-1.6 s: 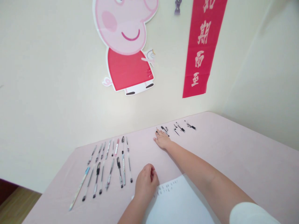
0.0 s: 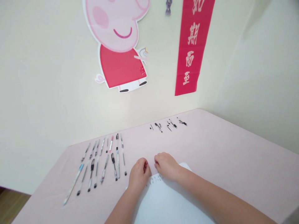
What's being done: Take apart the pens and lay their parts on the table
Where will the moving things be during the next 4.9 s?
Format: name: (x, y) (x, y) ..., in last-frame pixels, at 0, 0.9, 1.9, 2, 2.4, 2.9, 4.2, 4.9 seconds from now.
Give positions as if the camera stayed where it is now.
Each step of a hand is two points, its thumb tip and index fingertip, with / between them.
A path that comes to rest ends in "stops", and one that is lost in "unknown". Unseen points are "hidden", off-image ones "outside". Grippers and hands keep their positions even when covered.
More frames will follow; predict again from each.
clear retractable pen: (122, 141) (122, 141) (122, 139) (126, 138) (134, 141) (156, 159) (151, 164) (150, 164)
left hand: (146, 166)/(148, 167) (147, 167)/(148, 167) (130, 146)/(130, 145) (132, 146)/(131, 146) (139, 149)/(140, 151) (154, 176)/(158, 170) (150, 168)/(151, 171) (151, 169)/(151, 167)
right hand: (156, 163)/(156, 164) (158, 164)/(157, 166) (157, 162)/(157, 165) (157, 162)/(156, 165) (157, 162)/(156, 165) (157, 149)/(157, 154) (157, 154)/(158, 156) (157, 153)/(155, 152)

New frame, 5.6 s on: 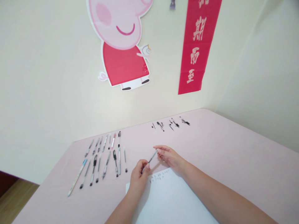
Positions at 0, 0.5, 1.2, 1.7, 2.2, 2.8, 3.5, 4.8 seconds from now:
right hand: (158, 151)/(156, 150) (157, 152)/(156, 151) (157, 153)/(156, 150) (156, 154)/(155, 151) (157, 152)/(156, 151) (158, 151)/(156, 150) (157, 151)/(157, 153) (165, 144)/(163, 147)

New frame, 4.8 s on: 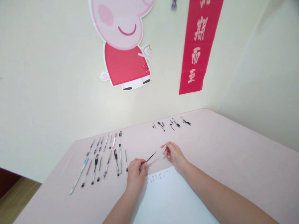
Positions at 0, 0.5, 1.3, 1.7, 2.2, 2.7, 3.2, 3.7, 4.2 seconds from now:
small clear pen tip section: (164, 151) (159, 151) (158, 153) (159, 152) (164, 152) (163, 155) (162, 153) (161, 153) hidden
left hand: (145, 164)/(146, 164) (146, 163)/(147, 164) (150, 167)/(153, 158) (149, 167)/(154, 160) (148, 166)/(151, 158) (148, 164)/(150, 158) (148, 164)/(150, 158) (148, 164)/(150, 157) (150, 164)/(150, 154)
right hand: (165, 143)/(164, 147) (157, 152)/(157, 151) (156, 152)/(157, 154) (157, 151)/(157, 153) (161, 154)/(161, 154) (161, 157)/(160, 157) (161, 156)/(159, 152) (158, 154)/(156, 154) (153, 155)/(155, 159)

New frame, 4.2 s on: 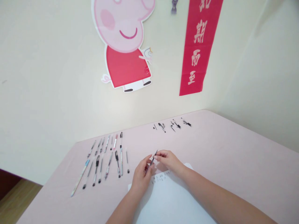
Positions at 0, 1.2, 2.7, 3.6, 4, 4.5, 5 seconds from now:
clear retractable pen: (149, 164) (147, 158) (146, 153) (144, 154) (151, 154) (152, 157) (152, 158)
black ink refill: (154, 156) (161, 146) (156, 152) stops
left hand: (151, 166)/(151, 156) (150, 158)/(151, 156) (144, 151)/(141, 147) (139, 149)/(136, 146) (152, 155)/(150, 152) (153, 157)/(150, 155) (154, 157)/(151, 158)
right hand: (154, 157)/(156, 160) (163, 149)/(163, 151) (153, 157)/(153, 157) (154, 159)/(154, 157) (156, 158)/(154, 155) (158, 159)/(152, 158) (156, 160)/(152, 160)

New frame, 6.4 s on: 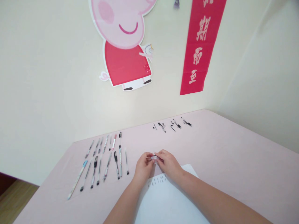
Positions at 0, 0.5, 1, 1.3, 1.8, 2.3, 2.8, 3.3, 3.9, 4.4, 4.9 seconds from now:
clear retractable pen: (153, 157) (162, 151) (159, 155) (160, 156) (160, 156) (160, 156) (163, 148) (186, 136) (197, 130) stops
black ink refill: (158, 155) (159, 157) (159, 157) (159, 157) (159, 157) (159, 158) (161, 148) (185, 135) (195, 129) stops
right hand: (157, 159)/(153, 156) (162, 153)/(159, 151) (160, 155)/(159, 155) (171, 151)/(168, 151) (167, 149)/(164, 148) (158, 161)/(155, 151) (165, 149)/(160, 144) (188, 137)/(185, 133) (199, 132)/(196, 128) stops

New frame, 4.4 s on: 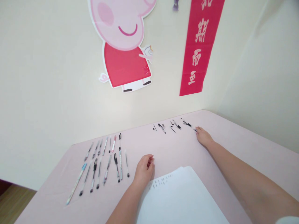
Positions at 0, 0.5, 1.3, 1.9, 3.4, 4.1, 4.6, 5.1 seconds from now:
clear pen with black end: (127, 165) (127, 165) (127, 165) (127, 165) (125, 156) (155, 160) (150, 167) (148, 168)
left hand: (152, 163)/(154, 158) (152, 163)/(154, 158) (154, 164)/(156, 160) (153, 170)/(158, 165) (128, 162)/(128, 160) (152, 166)/(156, 164) (153, 164)/(156, 164) (153, 165)/(155, 167)
right hand: (197, 132)/(195, 128) (198, 133)/(196, 128) (169, 148)/(164, 147) (158, 179)/(156, 183) (160, 177)/(154, 179) (161, 151)/(157, 150) (155, 159)/(157, 162) (154, 160)/(157, 168)

